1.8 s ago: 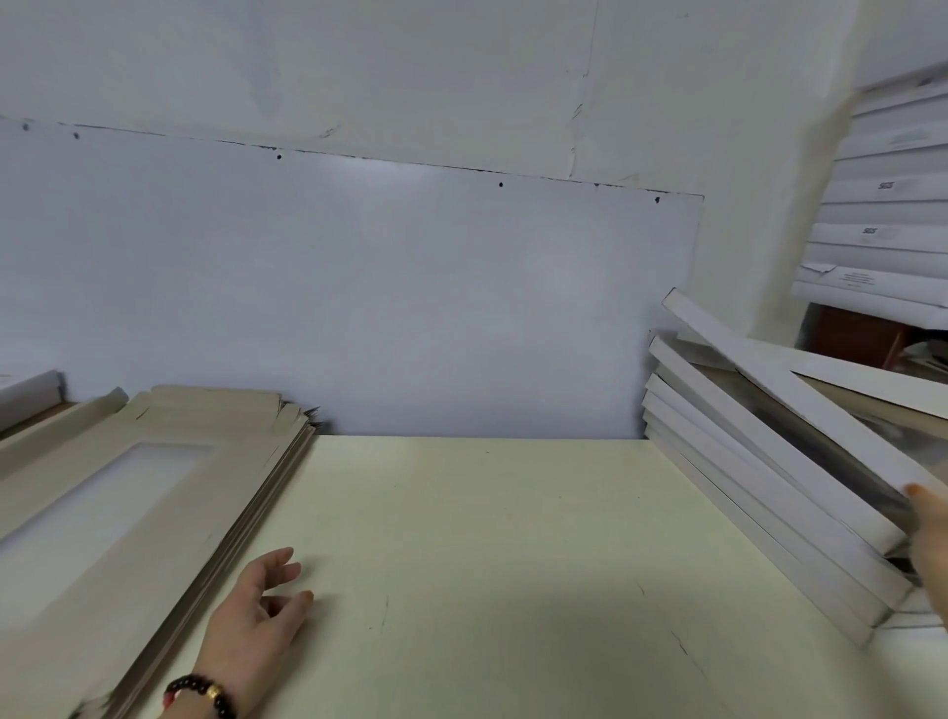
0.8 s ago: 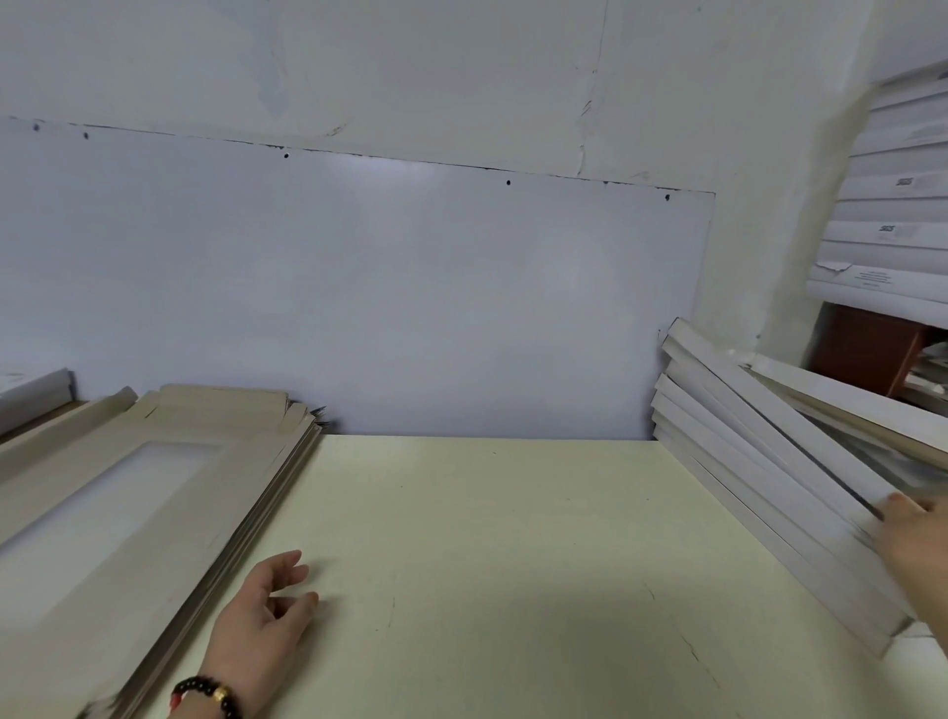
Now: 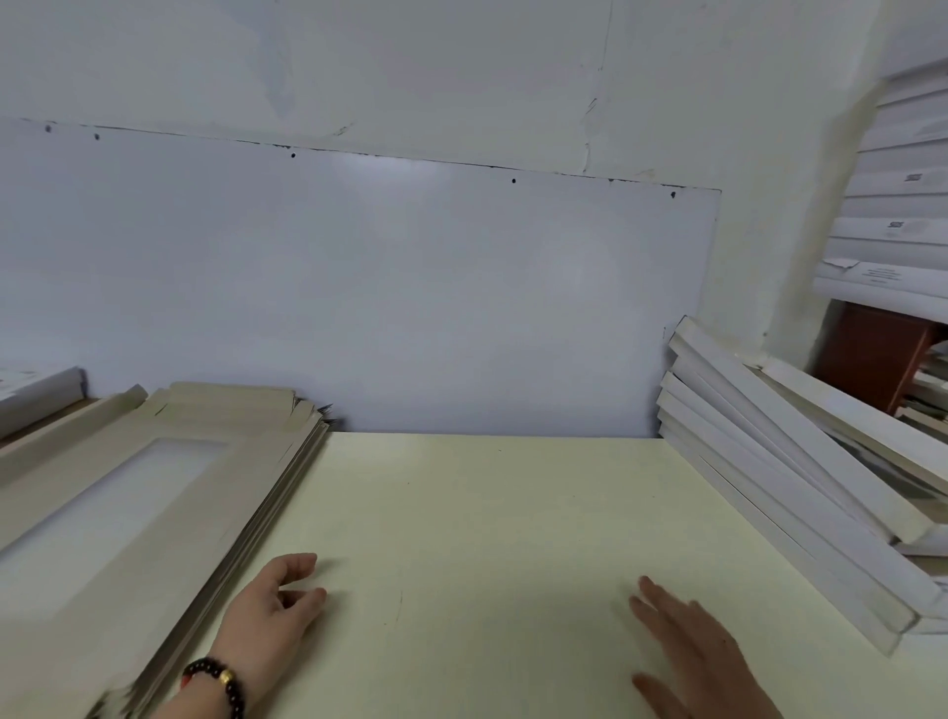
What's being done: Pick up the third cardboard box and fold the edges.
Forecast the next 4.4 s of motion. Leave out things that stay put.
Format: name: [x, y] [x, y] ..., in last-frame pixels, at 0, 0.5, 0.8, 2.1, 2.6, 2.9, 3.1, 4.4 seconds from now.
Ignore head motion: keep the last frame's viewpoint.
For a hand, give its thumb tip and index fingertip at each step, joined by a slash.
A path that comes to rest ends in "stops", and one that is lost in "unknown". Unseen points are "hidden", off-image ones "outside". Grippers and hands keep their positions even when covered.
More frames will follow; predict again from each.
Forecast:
flat cardboard box blank with window: [107, 516] [114, 512] [116, 505] [111, 508] [112, 492] [113, 483] [131, 453] [465, 550]
left hand: [323, 596]/[322, 565] [208, 559]/[194, 536] [162, 516]/[154, 522] [161, 553]/[164, 543] unknown
right hand: [621, 658]/[622, 593] [650, 637]/[628, 654] [627, 698]/[630, 667] outside/[630, 671] unknown

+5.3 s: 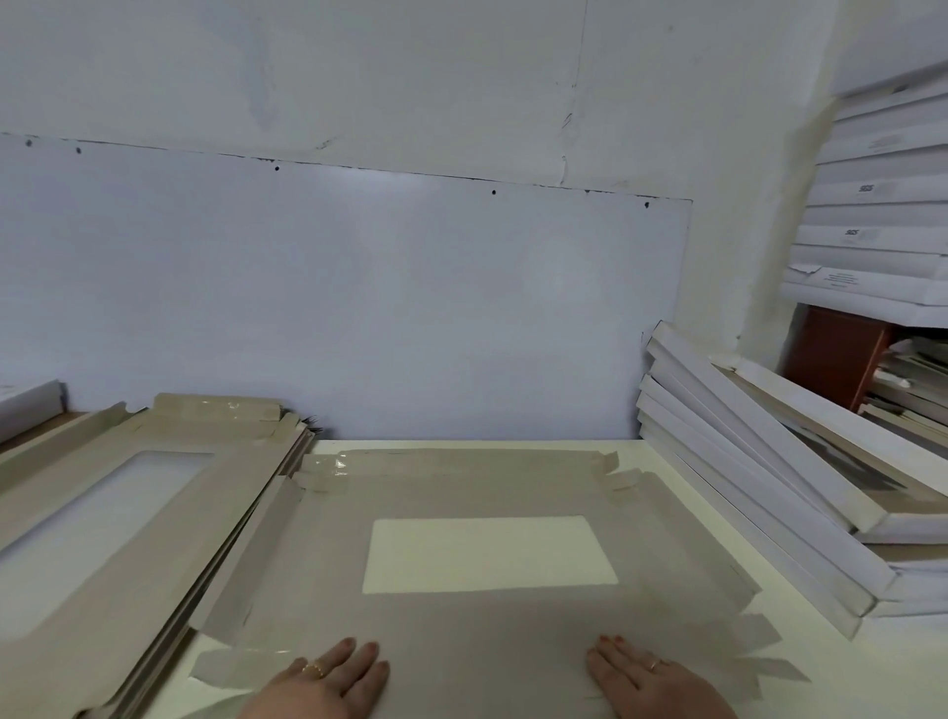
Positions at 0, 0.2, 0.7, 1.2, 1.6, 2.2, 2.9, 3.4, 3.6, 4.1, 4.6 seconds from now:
flat cardboard box blank with window: [486, 553] [486, 553] [487, 555] [488, 555] [504, 559] [505, 558] [504, 558] [506, 574] [514, 592] [510, 588] [505, 592]
left hand: [385, 703]/[401, 637] outside/[387, 653] outside/[388, 656] [476, 709]/[483, 649] [501, 692]/[513, 638] [424, 657]/[386, 676] [294, 613]/[244, 560] [250, 625]/[247, 582] [269, 621]/[242, 545] [463, 637]/[452, 585] [351, 595]/[318, 532]
right hand: [605, 647]/[585, 580] [608, 668]/[590, 603] [588, 635]/[576, 663] [517, 634]/[489, 628] [484, 652]/[464, 596] [567, 673]/[576, 636] [702, 607]/[733, 567] [779, 638]/[794, 609] [775, 657]/[788, 587] [456, 663]/[450, 608] [632, 617]/[634, 556]

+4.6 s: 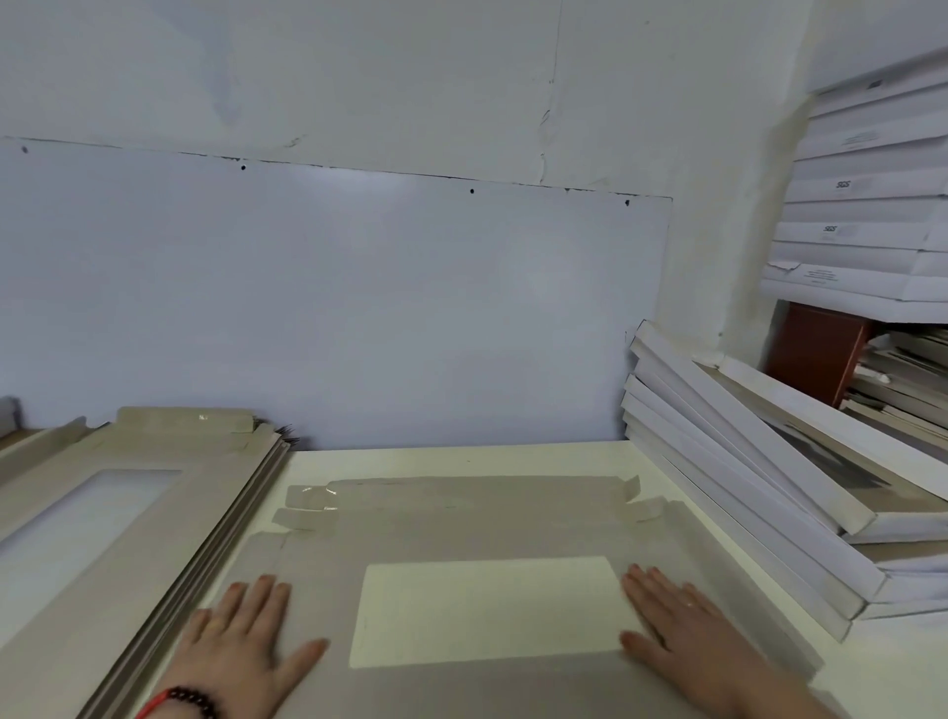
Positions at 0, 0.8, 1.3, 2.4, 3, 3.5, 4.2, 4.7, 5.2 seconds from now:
flat cardboard box blank with window: [490, 609] [495, 611] [501, 658] [504, 649] [506, 638] [484, 631] hidden hidden hidden
left hand: [326, 622]/[290, 554] [249, 609]/[248, 587] [252, 650]/[263, 589] [308, 587]/[282, 542] [450, 556]/[458, 518] [382, 543]/[365, 505] unknown
right hand: [622, 630]/[622, 564] [745, 611]/[734, 581] [751, 643]/[732, 579] [683, 579]/[699, 551] [460, 553]/[451, 501] [540, 536]/[546, 503] unknown

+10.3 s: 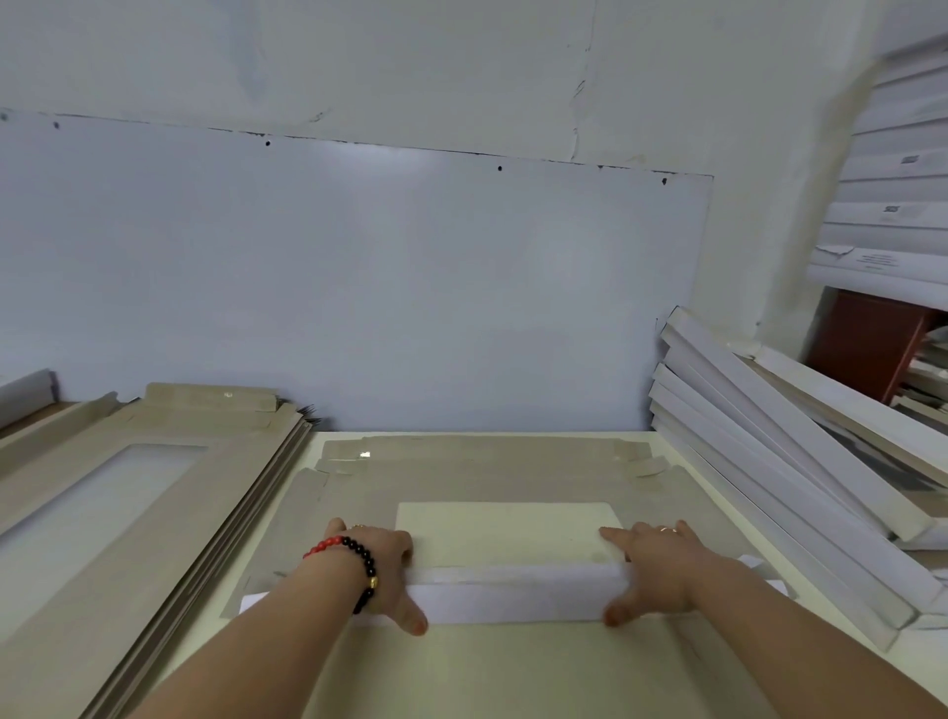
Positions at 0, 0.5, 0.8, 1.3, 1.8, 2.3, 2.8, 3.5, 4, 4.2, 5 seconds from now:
left hand: [431, 630]/[407, 560] [438, 645]/[418, 586] [473, 645]/[466, 638] [435, 605]/[409, 612] [478, 609]/[463, 613] [354, 656]/[348, 639] [369, 603]/[343, 613] [398, 595]/[380, 543] [331, 593]/[340, 560] [359, 639]/[365, 662] [462, 598]/[459, 591]
right hand: [599, 620]/[599, 521] [595, 629]/[580, 542] [541, 694]/[526, 636] [570, 603]/[572, 586] [495, 616]/[496, 596] [673, 662]/[689, 629] [634, 592]/[655, 599] [567, 607]/[562, 553] [699, 588]/[688, 545] [659, 634]/[639, 620] [494, 589]/[497, 590]

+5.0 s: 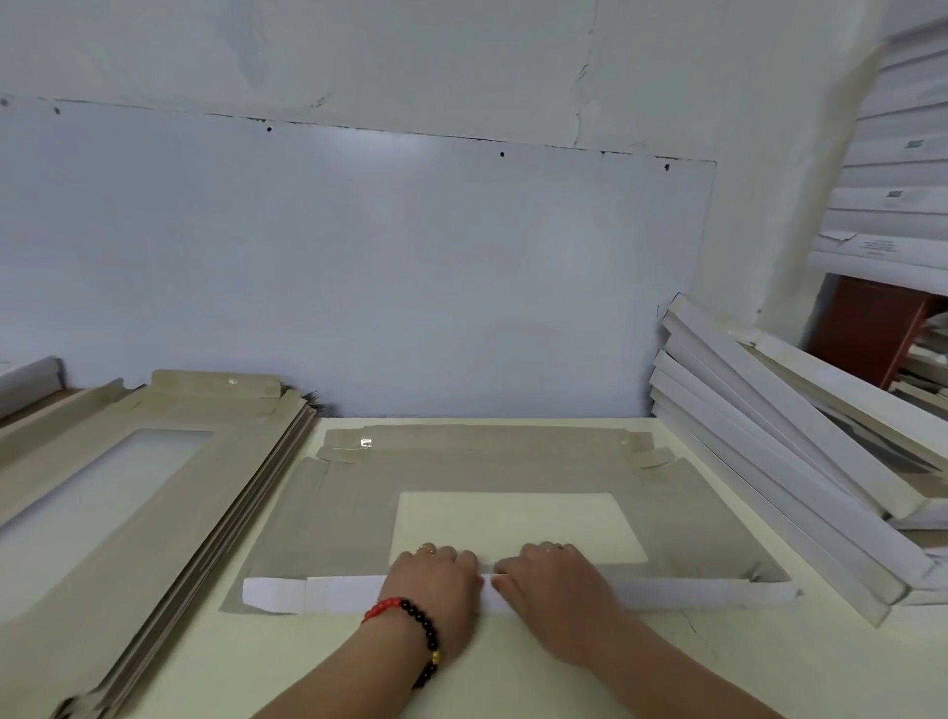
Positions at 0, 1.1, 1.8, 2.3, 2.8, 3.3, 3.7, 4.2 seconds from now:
flat cardboard box blank with window: [512, 526] [512, 526] [529, 550] [500, 533] [520, 538] [503, 535] [490, 533] [534, 533]
left hand: [466, 576]/[462, 569] [351, 563]/[353, 519] [454, 551]/[439, 533] [546, 583]/[533, 545] [523, 620]/[540, 592] [452, 603]/[494, 576] [493, 574]/[458, 543] [460, 569]/[493, 554]
right hand: [496, 567]/[500, 568] [704, 573]/[700, 529] [736, 695]/[738, 651] [599, 708]/[597, 629] [549, 687]/[539, 664] [699, 644]/[657, 623] [621, 695]/[619, 673] [529, 672]/[488, 644]

